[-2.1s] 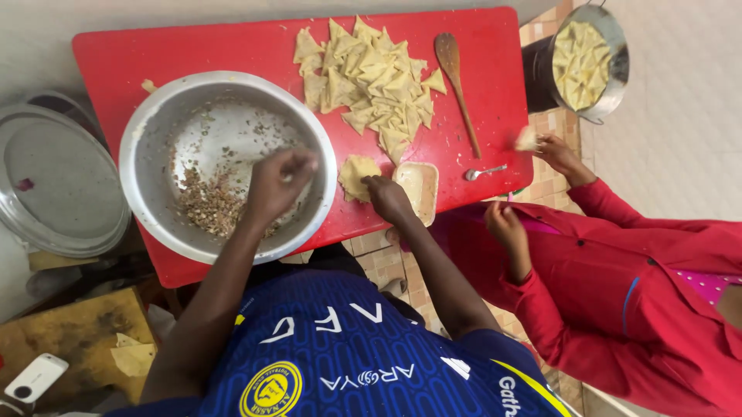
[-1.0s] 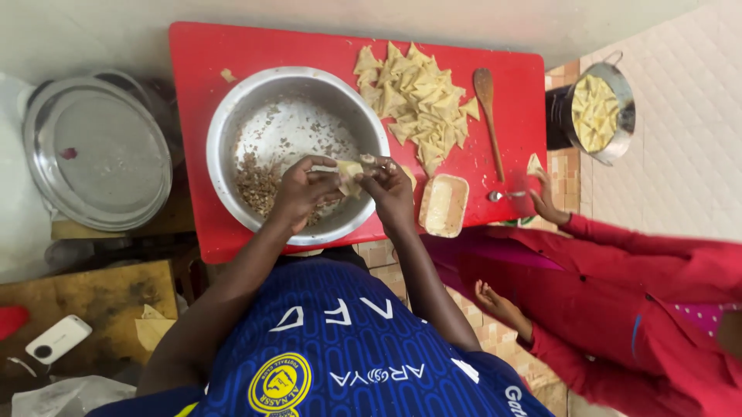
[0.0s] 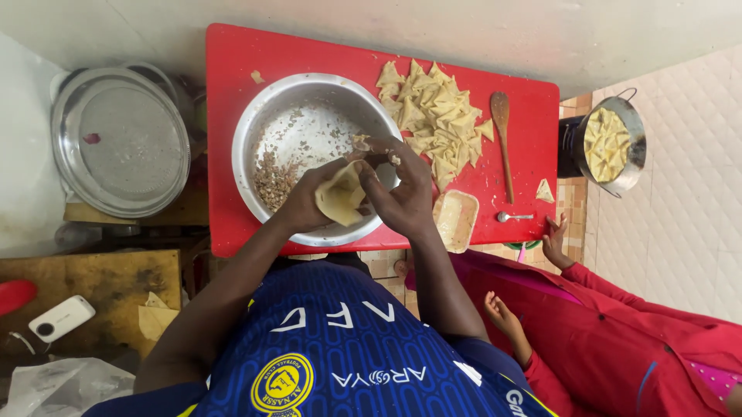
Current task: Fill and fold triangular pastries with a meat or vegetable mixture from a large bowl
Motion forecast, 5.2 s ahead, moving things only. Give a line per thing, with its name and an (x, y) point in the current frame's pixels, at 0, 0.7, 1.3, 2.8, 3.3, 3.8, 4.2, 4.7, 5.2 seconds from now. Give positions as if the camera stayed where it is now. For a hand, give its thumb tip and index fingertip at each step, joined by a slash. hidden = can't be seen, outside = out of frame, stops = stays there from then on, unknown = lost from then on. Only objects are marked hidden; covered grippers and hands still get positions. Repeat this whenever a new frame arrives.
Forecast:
pale yellow pastry wrapper: (342, 195) (289, 169) (280, 160) (324, 169) (344, 185) (374, 183) (386, 175) (398, 172) (394, 186)
metal filling spoon: hidden hidden (330, 186) hidden hidden hidden hidden (311, 177) (311, 177)
left hand: (366, 217)/(364, 180) (315, 210)/(306, 161) (299, 192)/(290, 145) (340, 190)/(339, 181) (352, 201)/(359, 190) (368, 181)/(372, 173) (388, 175)/(385, 166) (396, 179)/(396, 170) (385, 191)/(388, 176)
right hand: (360, 160)/(364, 149) (324, 193)/(328, 184) (344, 187)/(342, 185) (349, 197)/(339, 158) (348, 189)/(351, 174) (393, 189)/(407, 177) (425, 241)/(437, 226) (439, 217)/(460, 215) (385, 203)/(408, 173)

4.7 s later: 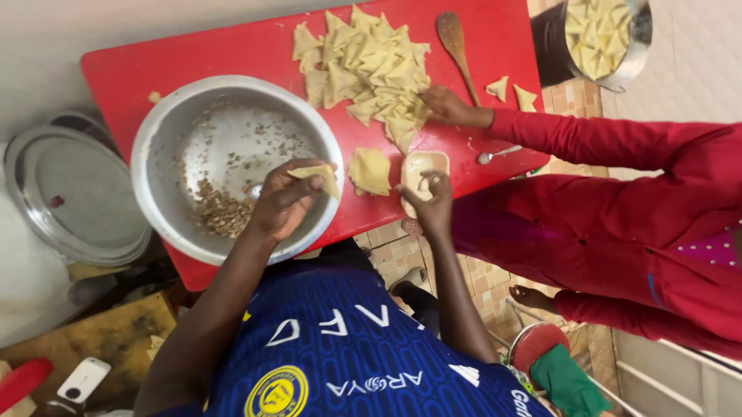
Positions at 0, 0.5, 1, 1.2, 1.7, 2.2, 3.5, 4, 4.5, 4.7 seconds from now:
pale yellow pastry wrapper: (319, 177) (307, 203) (337, 182) (362, 114) hidden hidden hidden hidden hidden hidden
pale yellow pastry wrapper: hidden hidden hidden (366, 173) (366, 173) (361, 174) (254, 224) (143, 238) (90, 212) (78, 213)
metal filling spoon: (254, 190) (254, 190) (254, 190) (254, 190) (254, 190) (254, 190) (254, 190) (267, 173) (252, 189) hidden
left hand: (318, 187)/(318, 176) (311, 203)/(311, 184) (347, 197)/(339, 174) (381, 152)/(375, 144) (373, 132)/(372, 112) (310, 181)/(310, 165) (297, 208)/(290, 170) (230, 237)/(185, 179) (180, 201)/(137, 184) (176, 199)/(139, 187)
right hand: (400, 195)/(422, 187) (287, 237)/(299, 199) (344, 198)/(362, 178) (384, 194)/(394, 179) (379, 184)/(373, 173) (382, 188)/(379, 173) (300, 191)/(306, 164) (274, 170)/(275, 162) (262, 172)/(254, 164) (279, 139)/(282, 127)

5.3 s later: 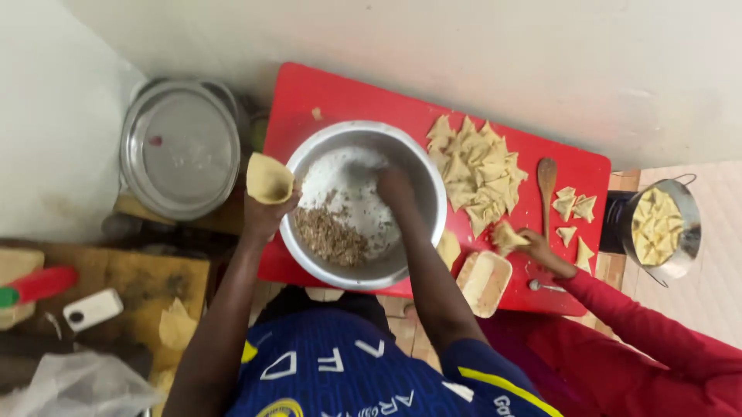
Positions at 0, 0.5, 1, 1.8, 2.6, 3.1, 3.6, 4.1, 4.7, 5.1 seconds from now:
pale yellow pastry wrapper: (269, 180) (274, 183) (331, 196) (351, 205) (388, 236) (420, 244) (435, 236) (422, 249) (446, 240) (482, 231)
metal filling spoon: hidden hidden (386, 202) (383, 221) hidden hidden hidden hidden (367, 231) (367, 231)
left hand: (305, 197)/(283, 175) (310, 201)/(289, 176) (339, 228)/(325, 177) (367, 238)/(358, 205) (392, 255)/(401, 243) (423, 244)/(424, 234) (432, 241)/(433, 226) (417, 250)/(426, 233) (448, 239)/(449, 216) (476, 251)/(478, 243)
right hand: (371, 182)/(372, 173) (353, 202)/(355, 199) (412, 229)/(403, 225) (387, 228)/(385, 218) (396, 245)/(401, 236) (437, 257)/(452, 246) (445, 291)/(463, 281) (488, 277)/(504, 281) (433, 261)/(465, 250) (464, 287)/(479, 278)

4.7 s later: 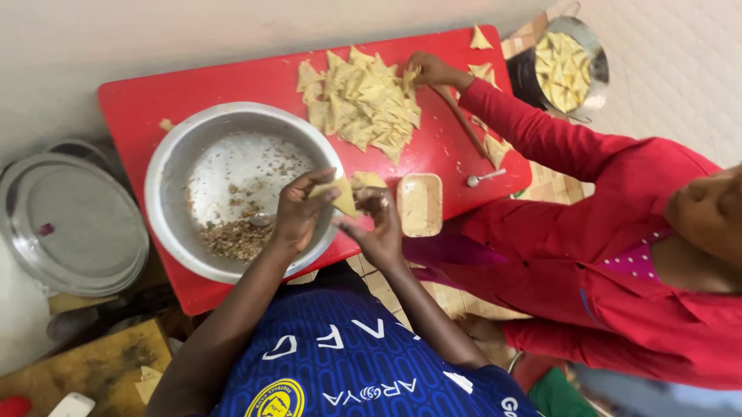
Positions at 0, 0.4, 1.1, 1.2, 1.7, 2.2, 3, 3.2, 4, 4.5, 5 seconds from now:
pale yellow pastry wrapper: (337, 193) (400, 160) (398, 164) (398, 164) (398, 164) hidden hidden hidden hidden hidden hidden
pale yellow pastry wrapper: hidden (369, 197) (369, 197) (361, 194) (360, 195) (365, 180) (338, 194) (306, 186) (173, 246) (109, 270) (162, 237)
metal filling spoon: (262, 219) (262, 219) (262, 219) (262, 219) (262, 219) (262, 219) (262, 219) (262, 219) (262, 219) (284, 203) (246, 193)
left hand: (339, 192)/(334, 167) (404, 180)/(403, 172) (357, 178)/(358, 166) (345, 191)/(344, 178) (336, 217)/(338, 208) (340, 213)/(342, 189) (345, 198)/(330, 177) (324, 189)/(302, 167) (244, 248)/(217, 201) (199, 261)/(156, 211) (225, 240)/(192, 197)
right hand: (335, 219)/(360, 193) (400, 221)/(409, 206) (371, 215)/(365, 189) (373, 212)/(364, 193) (375, 207)/(368, 191) (366, 185)/(366, 175) (353, 187)/(363, 166) (322, 188)/(329, 165) (259, 178)/(261, 175) (288, 185)/(289, 184) (280, 197)/(279, 191)

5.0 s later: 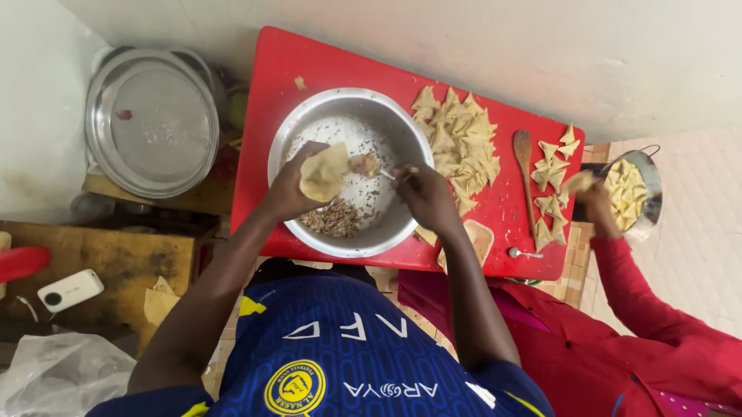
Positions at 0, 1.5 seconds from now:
pale yellow pastry wrapper: (323, 173) (371, 207)
left hand: (336, 200)/(329, 151) (373, 236)/(384, 207)

